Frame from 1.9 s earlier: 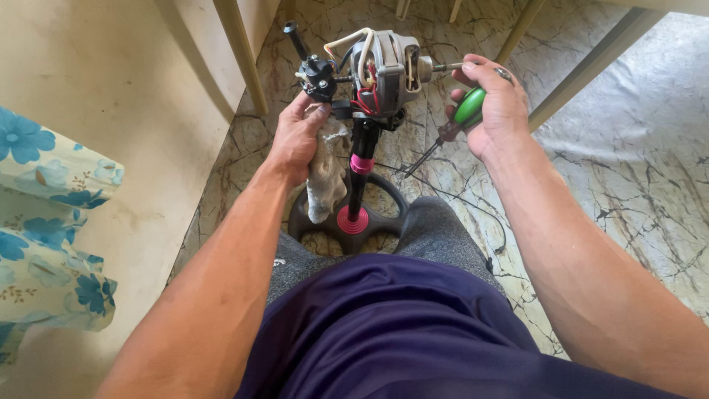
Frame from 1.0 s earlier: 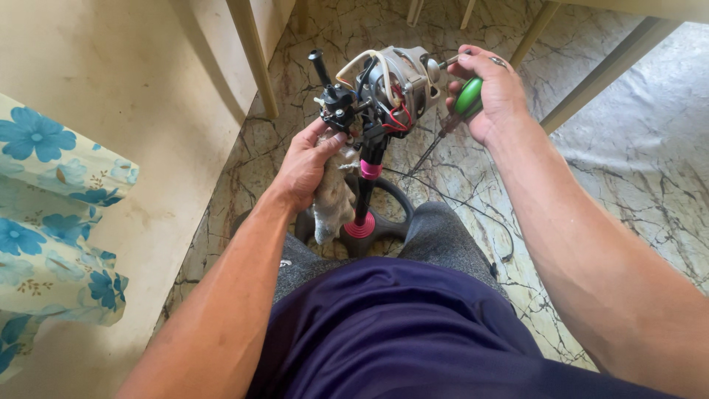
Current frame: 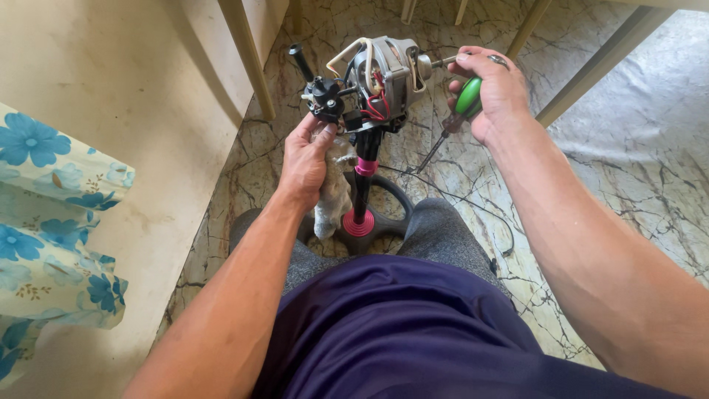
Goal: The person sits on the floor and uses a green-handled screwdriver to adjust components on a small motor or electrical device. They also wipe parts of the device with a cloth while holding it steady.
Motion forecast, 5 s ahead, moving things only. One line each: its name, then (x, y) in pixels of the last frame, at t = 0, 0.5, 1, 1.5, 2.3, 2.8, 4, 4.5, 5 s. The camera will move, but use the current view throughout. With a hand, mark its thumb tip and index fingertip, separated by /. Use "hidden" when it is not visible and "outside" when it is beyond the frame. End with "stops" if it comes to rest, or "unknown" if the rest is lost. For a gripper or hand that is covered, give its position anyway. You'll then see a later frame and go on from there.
green-handled screwdriver: (459, 112) (455, 110) (458, 116) (465, 125) (470, 140) (472, 149) (473, 140) (470, 155) (469, 128)
dirty white cloth: (331, 194) (333, 192) (338, 189) (333, 180) (334, 168) (341, 168) (337, 165) (338, 164) (334, 169)
left hand: (338, 125)/(339, 107) (337, 129)/(340, 114) (335, 121)/(343, 112) (323, 104)/(338, 98) (319, 97)/(326, 86) (326, 91)/(331, 79) (317, 79)/(339, 80) (322, 84)/(331, 70) (334, 80)/(335, 73)
right hand: (462, 58)/(465, 50) (459, 55)/(461, 49) (461, 61)/(466, 56) (467, 71)/(471, 66) (470, 85)/(475, 84) (468, 97)/(474, 95) (473, 88)/(478, 81) (467, 104)/(471, 99) (468, 76)/(473, 67)

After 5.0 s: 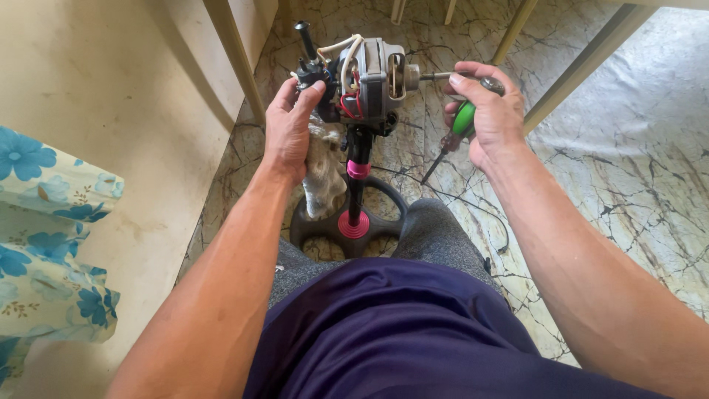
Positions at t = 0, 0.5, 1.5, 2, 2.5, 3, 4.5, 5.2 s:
stand fan with exposed motor: (366, 80) (366, 83) (369, 83) (373, 91) (385, 100) (414, 95) (410, 64) (421, 65)
green-handled screwdriver: (458, 131) (459, 128) (455, 131) (453, 145) (443, 184) (463, 192) (483, 149) (478, 143)
dirty white cloth: (322, 175) (319, 177) (324, 172) (320, 191) (350, 236) (418, 248) (380, 197) (381, 188)
left hand: (318, 86)/(320, 78) (319, 93)/(317, 85) (313, 101)/(317, 76) (329, 143)/(318, 111) (388, 175)/(370, 144) (453, 165)/(455, 126) (421, 108)/(384, 90) (437, 104)/(395, 92)
right hand: (455, 79)/(459, 69) (455, 67)/(463, 83) (456, 72)/(463, 85) (439, 90)/(444, 93) (437, 123)/(436, 119) (464, 135)/(483, 101) (497, 86)/(488, 74) (505, 72)/(496, 78)

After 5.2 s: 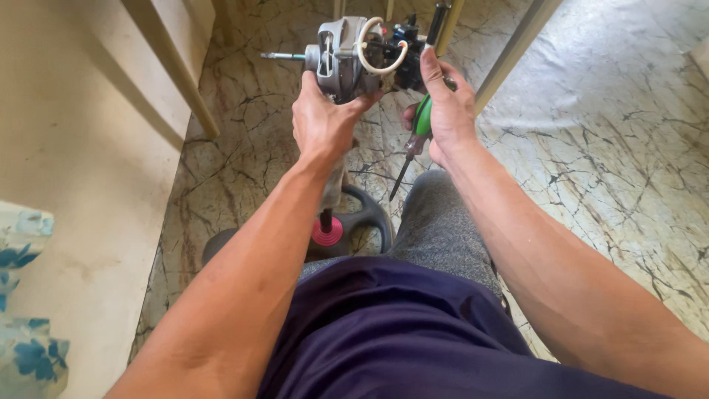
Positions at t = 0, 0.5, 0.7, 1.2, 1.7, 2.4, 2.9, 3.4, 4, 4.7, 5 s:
stand fan with exposed motor: (354, 60) (344, 41) (352, 28) outside outside outside (385, 1) (386, 5) (383, 33) (392, 36) (389, 36)
green-handled screwdriver: (420, 131) (413, 111) (418, 98) (433, 72) (449, 74) (456, 78) (461, 77) (461, 85) (474, 106) (476, 121) (475, 124)
dirty white cloth: (333, 186) (331, 170) (332, 153) (342, 127) (354, 118) (354, 118) (345, 118) (347, 121) (344, 141) (350, 143) (350, 142)
left hand: (375, 97)/(334, 90) (362, 77)/(330, 69) (372, 63)/(340, 56) (387, 32)/(355, 27) (405, 29)/(374, 20) (406, 35)/(376, 29) (397, 42)/(373, 36) (399, 43)/(374, 36) (390, 73)/(363, 61) (396, 75)/(377, 57) (389, 77)/(375, 56)
right hand: (432, 60)/(429, 68) (416, 37)/(409, 54) (426, 19)/(416, 43) outside/(432, 10) outside/(452, 18) outside/(462, 32) outside/(453, 36) (481, 11)/(457, 30) (477, 43)/(467, 49) (485, 60)/(476, 57) (479, 67)/(469, 59)

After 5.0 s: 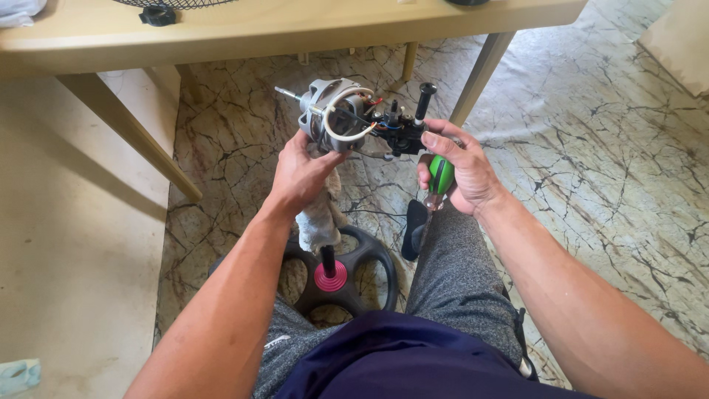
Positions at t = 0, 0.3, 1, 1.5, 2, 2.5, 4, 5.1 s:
stand fan with exposed motor: (340, 115) (337, 115) (327, 109) (334, 90) (322, 105) (313, 116) (317, 142) (281, 111)
green-handled screwdriver: (438, 187) (433, 188) (421, 168) (410, 142) (401, 164) (396, 172) (402, 189) (376, 170)
dirty white cloth: (319, 218) (316, 220) (314, 220) (323, 203) (316, 214) (307, 226) (309, 245) (288, 225)
left hand: (347, 152)/(331, 131) (346, 152)/(331, 131) (345, 145)/(316, 128) (354, 120)/(321, 113) (346, 137)/(312, 125) (335, 149)/(307, 134) (337, 179)/(311, 161) (294, 144)/(274, 129)
right hand: (431, 139)/(422, 122) (430, 132)/(424, 127) (417, 103)/(414, 110) (414, 73)/(411, 86) (405, 96)/(398, 109) (397, 104)/(391, 124) (396, 129)/(385, 127) (358, 107)/(362, 101)

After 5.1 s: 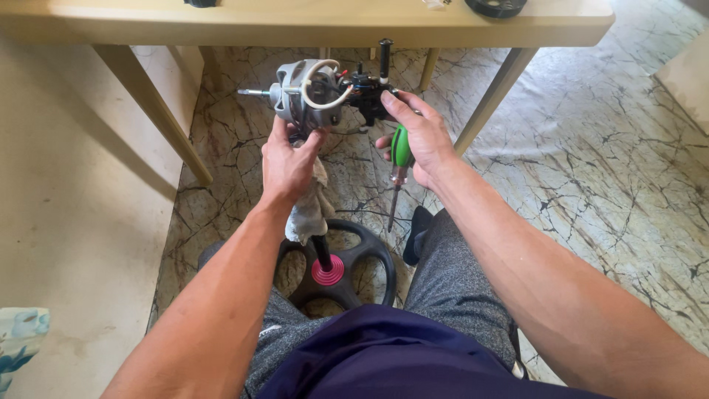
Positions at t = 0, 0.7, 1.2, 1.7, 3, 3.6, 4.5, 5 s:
stand fan with exposed motor: (314, 96) (285, 107) (285, 98) (315, 104) (358, 102) (352, 104) (338, 109) (338, 111)
green-handled screwdriver: (400, 161) (373, 174) (374, 168) (390, 183) (400, 196) (393, 210) (380, 222) (386, 199)
dirty white cloth: (309, 208) (289, 220) (289, 210) (305, 214) (329, 208) (328, 219) (322, 245) (313, 246)
left hand: (323, 129)/(304, 114) (296, 142)/(278, 121) (296, 132)/(282, 105) (320, 138)/(303, 115) (341, 135)/(330, 113) (336, 135)/(321, 126) (349, 167)/(329, 148) (342, 170)/(327, 150)
right hand: (389, 97)/(391, 93) (360, 110)/(357, 104) (355, 104)/(351, 100) (381, 122)/(379, 114) (399, 137)/(401, 129) (379, 159)/(389, 145) (353, 188)/(352, 163) (362, 148)/(370, 137)

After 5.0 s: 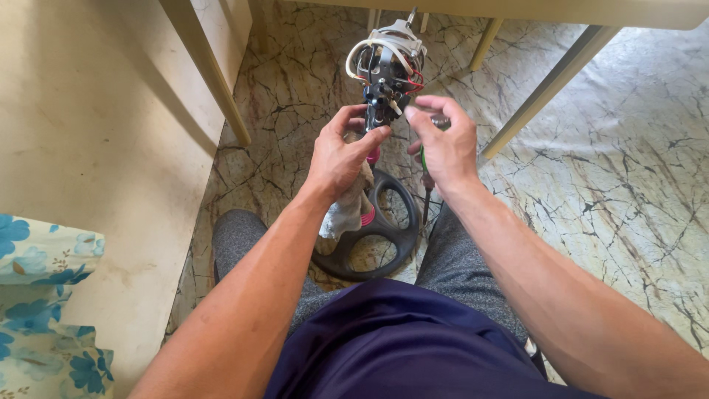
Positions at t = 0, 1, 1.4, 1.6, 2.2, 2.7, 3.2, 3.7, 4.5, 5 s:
green-handled screwdriver: (427, 168) (422, 149) (402, 158) (409, 153) (426, 154) (423, 154) (418, 158) stops
dirty white cloth: (347, 206) (335, 194) (335, 194) (333, 194) (334, 192) (336, 193) (330, 194) (330, 192) (330, 185) (333, 176)
left hand: (386, 132)/(372, 111) (364, 121)/(358, 99) (363, 121)/(361, 100) (360, 122)/(356, 102) (360, 120)/(355, 100) (360, 120)/(355, 99) (358, 121)/(352, 100) (352, 117)/(350, 98) (355, 113)/(359, 86) (348, 111)/(354, 87)
right hand: (410, 111)/(418, 102) (406, 87)/(419, 90) (391, 98)/(397, 101) (402, 96)/(398, 103) (427, 90)/(417, 105) (421, 93)/(414, 107) stops

